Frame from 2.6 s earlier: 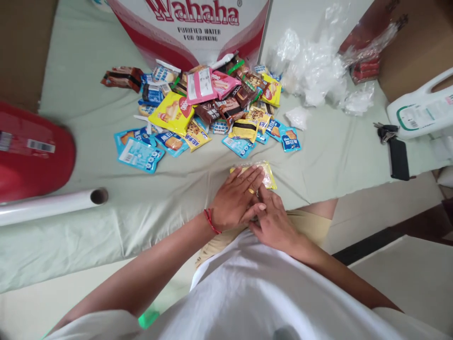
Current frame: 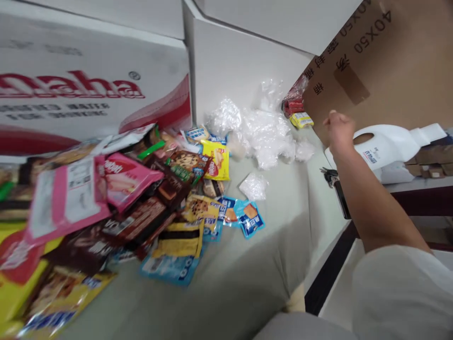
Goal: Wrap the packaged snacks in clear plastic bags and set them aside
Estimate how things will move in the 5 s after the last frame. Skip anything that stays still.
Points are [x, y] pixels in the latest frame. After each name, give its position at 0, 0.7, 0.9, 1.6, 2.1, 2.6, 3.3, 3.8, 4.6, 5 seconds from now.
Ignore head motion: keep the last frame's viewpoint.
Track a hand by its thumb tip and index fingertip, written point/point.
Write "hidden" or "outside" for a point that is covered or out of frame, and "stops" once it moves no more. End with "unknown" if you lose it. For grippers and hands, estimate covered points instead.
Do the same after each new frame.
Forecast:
clear plastic sheet: [254, 186] [264, 181] [270, 206] [287, 229] [272, 260] [238, 293] [230, 307] [243, 298] [237, 291] [222, 307]
crumpled clear plastic piece: hidden hidden hidden [246, 185] [229, 158] stops
right hand: [330, 117]/[321, 128] [267, 190]/[264, 188] [275, 214]/[276, 206] [305, 246]/[302, 235] [303, 261]/[297, 254] [267, 293]/[267, 276] [248, 280]/[242, 276] [268, 254]/[273, 249] [275, 253]/[280, 246] [265, 269]/[266, 259]

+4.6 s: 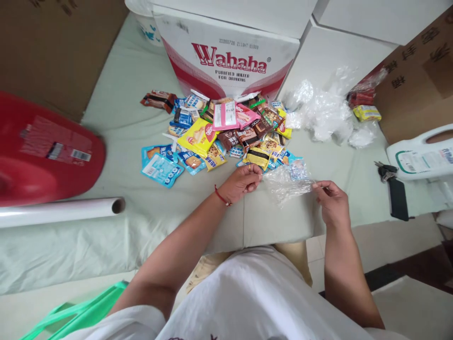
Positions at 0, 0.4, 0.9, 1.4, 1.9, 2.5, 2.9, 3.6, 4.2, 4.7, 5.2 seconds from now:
clear plastic sheet: [287, 181] [284, 173] [276, 168] [280, 172] [276, 174] [275, 168] [279, 186] [251, 204] [253, 202] [250, 202] [244, 200]
left hand: [266, 178]/[259, 176] [265, 186]/[263, 184] [274, 182]/[274, 183] [274, 182]/[270, 184] [270, 183]/[266, 183] [273, 184]/[269, 185] [259, 184]/[256, 183] [210, 197]/[201, 189] [215, 209]/[223, 207] [213, 242]/[226, 239] [221, 239]/[234, 230]
right hand: [313, 184]/[316, 187] [307, 180]/[307, 180] [275, 187]/[268, 184] [286, 188]/[288, 184] [284, 185]/[283, 189] [271, 191]/[272, 185] [308, 186]/[308, 188] [293, 189]/[293, 187] [302, 212]/[304, 198] [278, 219]/[268, 218] [242, 216]/[242, 216]

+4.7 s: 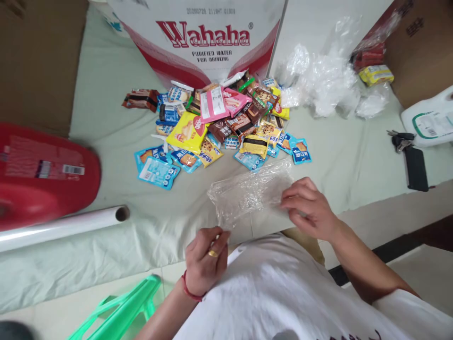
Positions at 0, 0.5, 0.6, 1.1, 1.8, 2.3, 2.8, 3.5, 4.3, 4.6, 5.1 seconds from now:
clear plastic sheet: [251, 194] [246, 192] [247, 194] [247, 200] [260, 200] [251, 199] [260, 202] [263, 204] [259, 204] [250, 212] [250, 212]
yellow Nabati wafer pack: [188, 131] [188, 131] [188, 131] [188, 131] [188, 131] [188, 131] [188, 131] [188, 131] [188, 131] [188, 131] [189, 121]
left hand: [219, 238]/[231, 234] [228, 233]/[240, 223] [228, 233]/[239, 225] [192, 235]/[204, 237] [243, 234]/[246, 241] [225, 217]/[228, 230] [235, 207]/[234, 188] [232, 211]/[223, 184] [242, 188]/[242, 179] [248, 186]/[249, 172] [246, 185]/[249, 176]
right hand: [282, 208]/[272, 208] [245, 209]/[246, 209] [247, 205]/[249, 206] [268, 169]/[275, 171] [286, 172]/[291, 172] [289, 175]/[293, 176] [303, 238]/[293, 232] [304, 170]/[302, 158] [229, 252]/[225, 249] [242, 161]/[239, 163] [183, 145]/[170, 145]

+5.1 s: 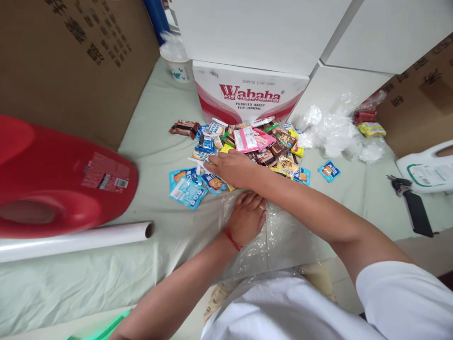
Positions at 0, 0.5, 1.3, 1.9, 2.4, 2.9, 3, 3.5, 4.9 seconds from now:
yellow Nabati wafer pack: [226, 151] [245, 125] [240, 135] [240, 135] [238, 134] [243, 136] [244, 137] [239, 138] [303, 271]
left hand: [266, 212]/[268, 204] [266, 211]/[269, 199] [265, 211]/[269, 199] [265, 211]/[270, 200] [265, 211]/[270, 200] [265, 212]/[270, 200] [265, 212]/[270, 200] [265, 211]/[270, 200] [265, 217]/[262, 190]
right hand: [219, 171]/[206, 169] [230, 120]/[248, 112] [277, 136]/[275, 130] [295, 145]/[297, 150] [236, 131]/[241, 115] [237, 146]/[244, 131] [239, 148]/[249, 132] [244, 143]/[244, 128] [315, 274]/[289, 253]

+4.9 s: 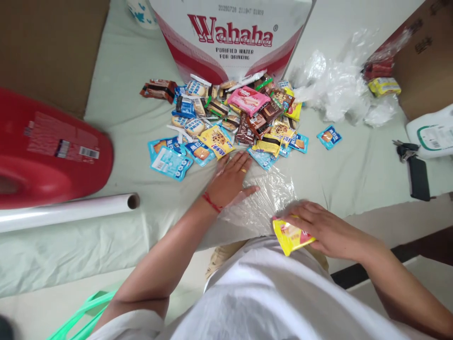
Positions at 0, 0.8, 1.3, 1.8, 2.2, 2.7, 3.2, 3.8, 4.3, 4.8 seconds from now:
clear plastic sheet: [260, 200] [260, 200] [260, 200] [260, 200] [260, 200] [260, 200] [260, 200] [259, 197] [255, 199] [243, 190]
yellow Nabati wafer pack: [293, 234] [254, 191] [262, 186] [251, 196] [252, 196] [251, 194] [252, 193] [255, 194] stops
left hand: [256, 187]/[253, 159] [237, 161]/[246, 148] [236, 159]/[247, 147] [234, 159]/[246, 144] [234, 158]/[245, 147] [230, 157]/[242, 145] [236, 161]/[245, 159] [259, 196]/[259, 182] [234, 171]/[240, 167] unknown
right hand: [304, 236]/[279, 218] [260, 201]/[248, 178] [262, 204]/[253, 170] [254, 209]/[244, 182] [252, 213]/[244, 182] [256, 212]/[250, 180] [258, 223]/[259, 216] [264, 223]/[258, 224] [260, 204]/[256, 204] [254, 186]/[254, 190]

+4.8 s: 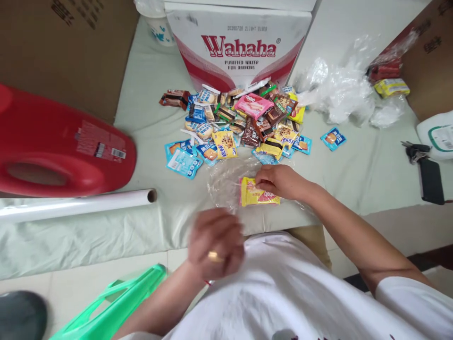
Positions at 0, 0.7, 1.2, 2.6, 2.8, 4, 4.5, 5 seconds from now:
clear plastic sheet: [248, 187] [261, 186] [260, 186] [255, 189] [256, 188] [254, 193] stops
right hand: [258, 185]/[259, 188] [299, 192]/[296, 193] [298, 181]/[299, 184] [243, 174]/[250, 171] [248, 174]/[249, 172] [260, 191]/[252, 193] [259, 217]/[248, 209] [259, 207]/[242, 194]

